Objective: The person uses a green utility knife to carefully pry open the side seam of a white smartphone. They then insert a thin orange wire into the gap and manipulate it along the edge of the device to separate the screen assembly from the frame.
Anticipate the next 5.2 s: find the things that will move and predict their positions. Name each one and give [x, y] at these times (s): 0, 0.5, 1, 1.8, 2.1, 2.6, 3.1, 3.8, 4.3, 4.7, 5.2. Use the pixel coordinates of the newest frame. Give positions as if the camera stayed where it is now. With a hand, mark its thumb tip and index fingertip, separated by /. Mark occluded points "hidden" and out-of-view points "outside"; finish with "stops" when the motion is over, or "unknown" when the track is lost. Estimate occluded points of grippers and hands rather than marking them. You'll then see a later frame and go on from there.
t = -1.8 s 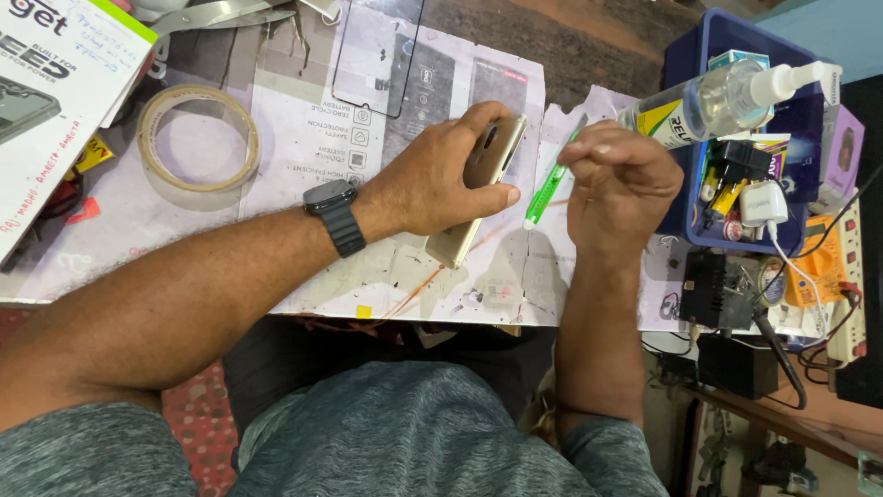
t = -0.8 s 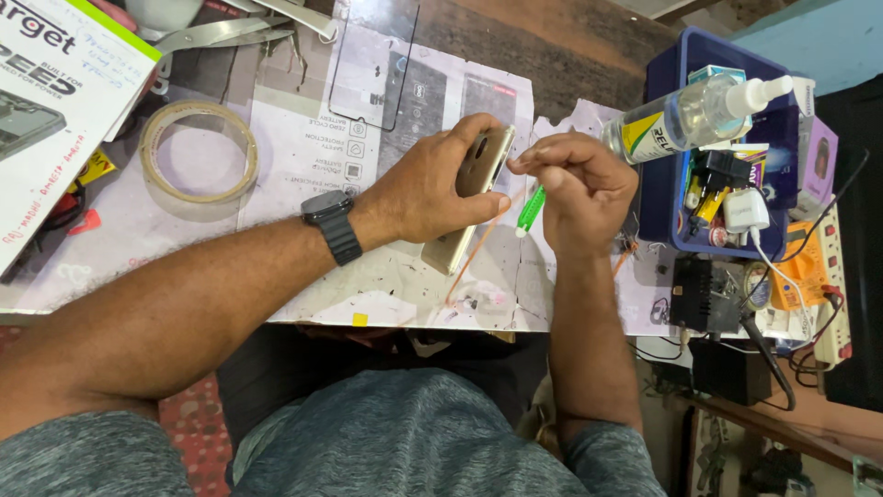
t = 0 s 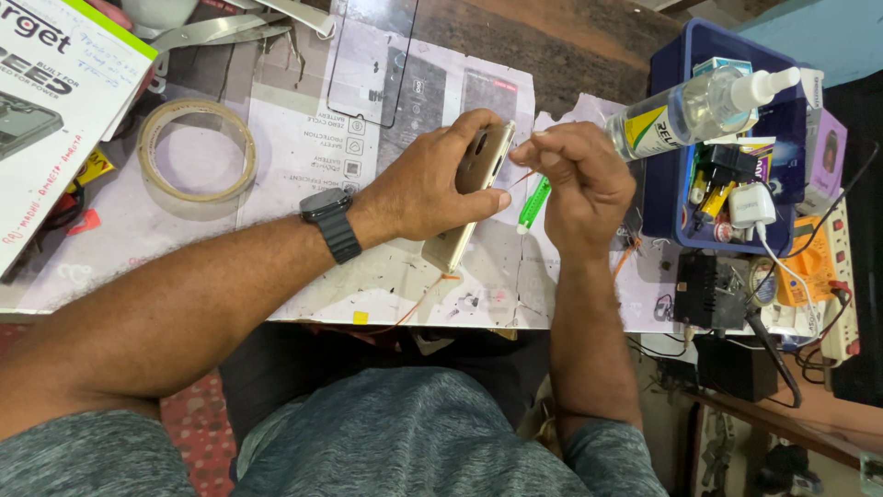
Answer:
right hand: [545, 151]/[540, 140] [526, 152]/[540, 129] [531, 144]/[540, 138] [515, 153]/[523, 145] [514, 151]/[524, 143] [509, 151]/[519, 143] [507, 148]/[517, 144] [507, 148]/[519, 145] [505, 148]/[518, 147] [505, 151]/[518, 147] [513, 148]/[524, 143]

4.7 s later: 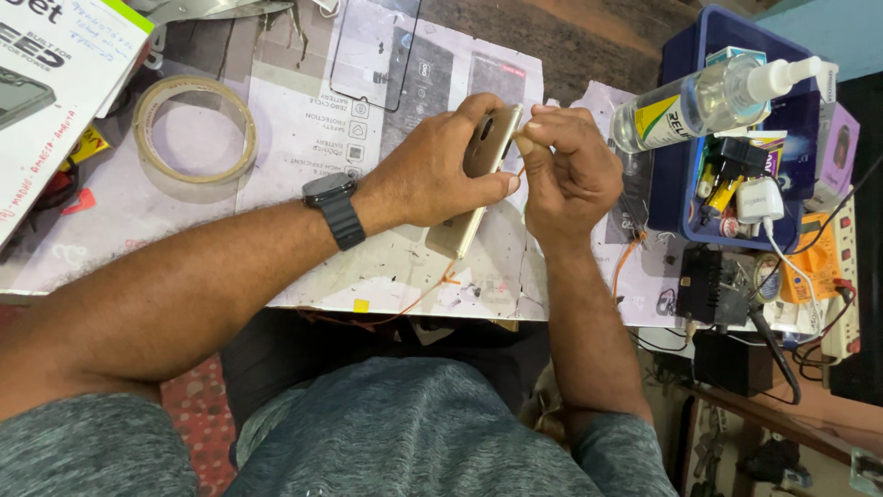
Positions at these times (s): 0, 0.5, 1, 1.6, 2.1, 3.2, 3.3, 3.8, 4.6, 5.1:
right hand: [516, 137]/[529, 133] [524, 135]/[536, 130] [520, 136]/[532, 132] [514, 136]/[527, 140] [512, 139]/[524, 140] [543, 135]/[558, 136] [540, 136]/[555, 135] [527, 137]/[538, 130] [524, 142]/[537, 138] [518, 150]/[530, 148]

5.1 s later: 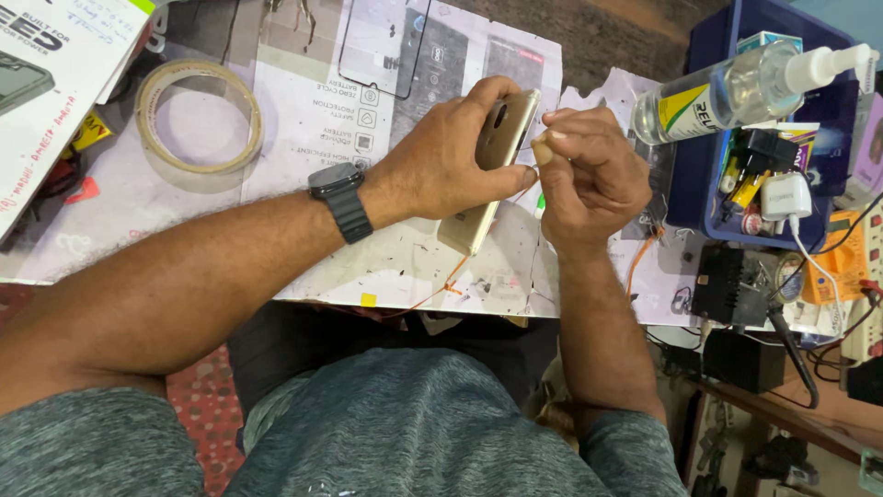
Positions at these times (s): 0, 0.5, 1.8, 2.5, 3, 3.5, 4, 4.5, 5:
right hand: [537, 136]/[550, 134] [533, 139]/[546, 141] [569, 128]/[584, 130] [547, 125]/[562, 119] [541, 128]/[549, 123] [529, 125]/[545, 128] [537, 127]/[553, 125] [542, 136]/[553, 137] [543, 136]/[552, 137]

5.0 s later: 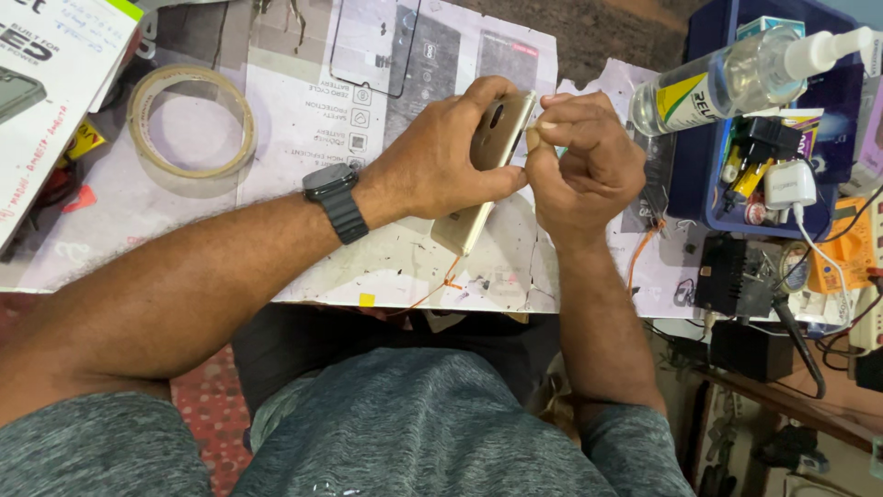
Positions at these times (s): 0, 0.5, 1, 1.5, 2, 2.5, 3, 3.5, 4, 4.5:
white and gold smartphone: [487, 171] [489, 170] [488, 171] [486, 173] [487, 173] [489, 170] [486, 165] [493, 190] [483, 175] [493, 138]
green utility knife: [566, 155] [566, 155] [566, 155] [566, 155] [566, 155] [566, 155] [566, 155] [566, 155] [552, 184] [691, 164]
thin orange wire with pin: [454, 269] [455, 268] [454, 269] [452, 269] [453, 270] [452, 270] [442, 362] hidden hidden hidden
left hand: [517, 178]/[508, 93] [518, 177]/[510, 92] [516, 177]/[510, 94] [516, 179]/[509, 96] [514, 180]/[508, 94] [513, 176]/[506, 95] [510, 173]/[512, 90] [515, 203]/[558, 91] [521, 173]/[517, 55] [531, 160]/[501, 24]
right hand: [539, 133]/[547, 134] [548, 132]/[559, 135] [538, 130]/[551, 136] [534, 132]/[549, 135] [533, 132]/[546, 133] [536, 132]/[547, 129] [522, 345]/[526, 344] [563, 285]/[579, 278] [560, 162]/[559, 130] [637, 155]/[653, 133]

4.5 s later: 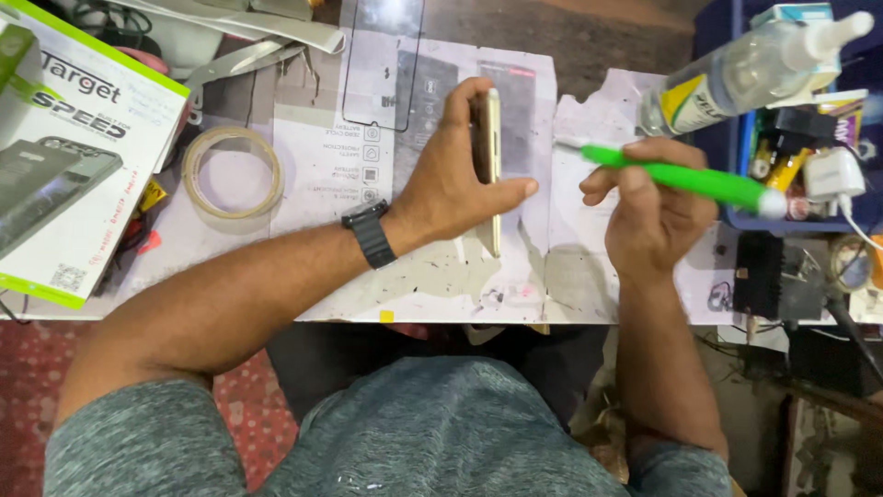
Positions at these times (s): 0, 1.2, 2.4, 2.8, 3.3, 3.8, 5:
green utility knife: [669, 175] [576, 204] [595, 200] [588, 203] [566, 217] [564, 222] [599, 175]
left hand: [525, 186]/[485, 79] [535, 188]/[482, 68] [532, 183]/[479, 68] [529, 183]/[478, 66] [522, 188]/[471, 69] [531, 182]/[464, 71] [535, 178]/[477, 69]
right hand: [617, 172]/[629, 151] [536, 194]/[536, 162] [536, 170]/[547, 150] [529, 168]/[541, 148] [518, 168]/[526, 152] [521, 168]/[526, 156] [545, 160]/[551, 144]

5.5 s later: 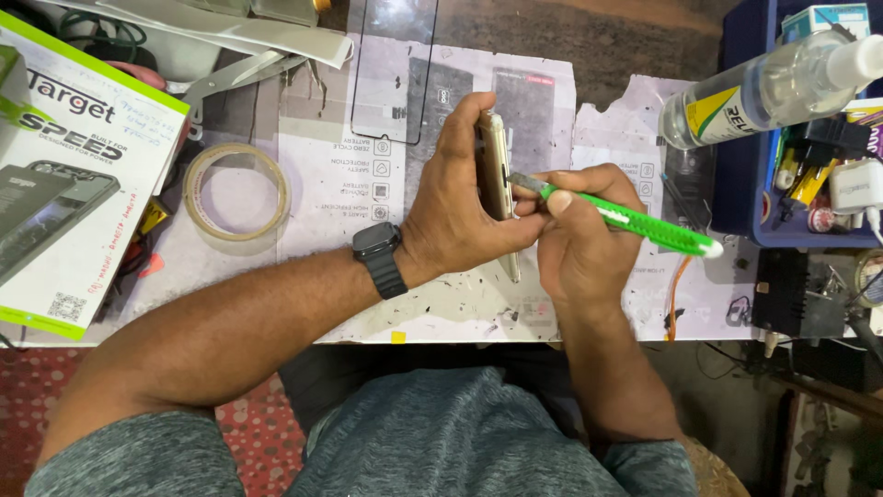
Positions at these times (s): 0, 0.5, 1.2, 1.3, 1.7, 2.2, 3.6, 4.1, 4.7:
white and gold smartphone: [499, 195] [501, 194] [501, 193] [503, 193] [496, 197] [512, 215] [551, 235] [546, 223] [547, 233]
green utility knife: [615, 215] [608, 200] [598, 197] [601, 200] [651, 274] [640, 331] stops
small black SIM tray: hidden hidden hidden hidden hidden hidden hidden [491, 179] [411, 115]
left hand: [544, 217]/[485, 92] [548, 226]/[490, 94] [549, 220]/[493, 93] [550, 220]/[493, 93] [522, 212]/[500, 94] [499, 231]/[541, 129] [470, 150]/[503, 185] [471, 167]/[475, 183] [393, 80]/[383, 89]
right hand: [561, 196]/[565, 183] [563, 189]/[560, 178] [563, 186]/[558, 174] [568, 184]/[562, 172] [599, 202]/[604, 189] [549, 270]/[573, 215] [544, 265]/[548, 217] [543, 253]/[550, 209] [547, 258]/[546, 224]

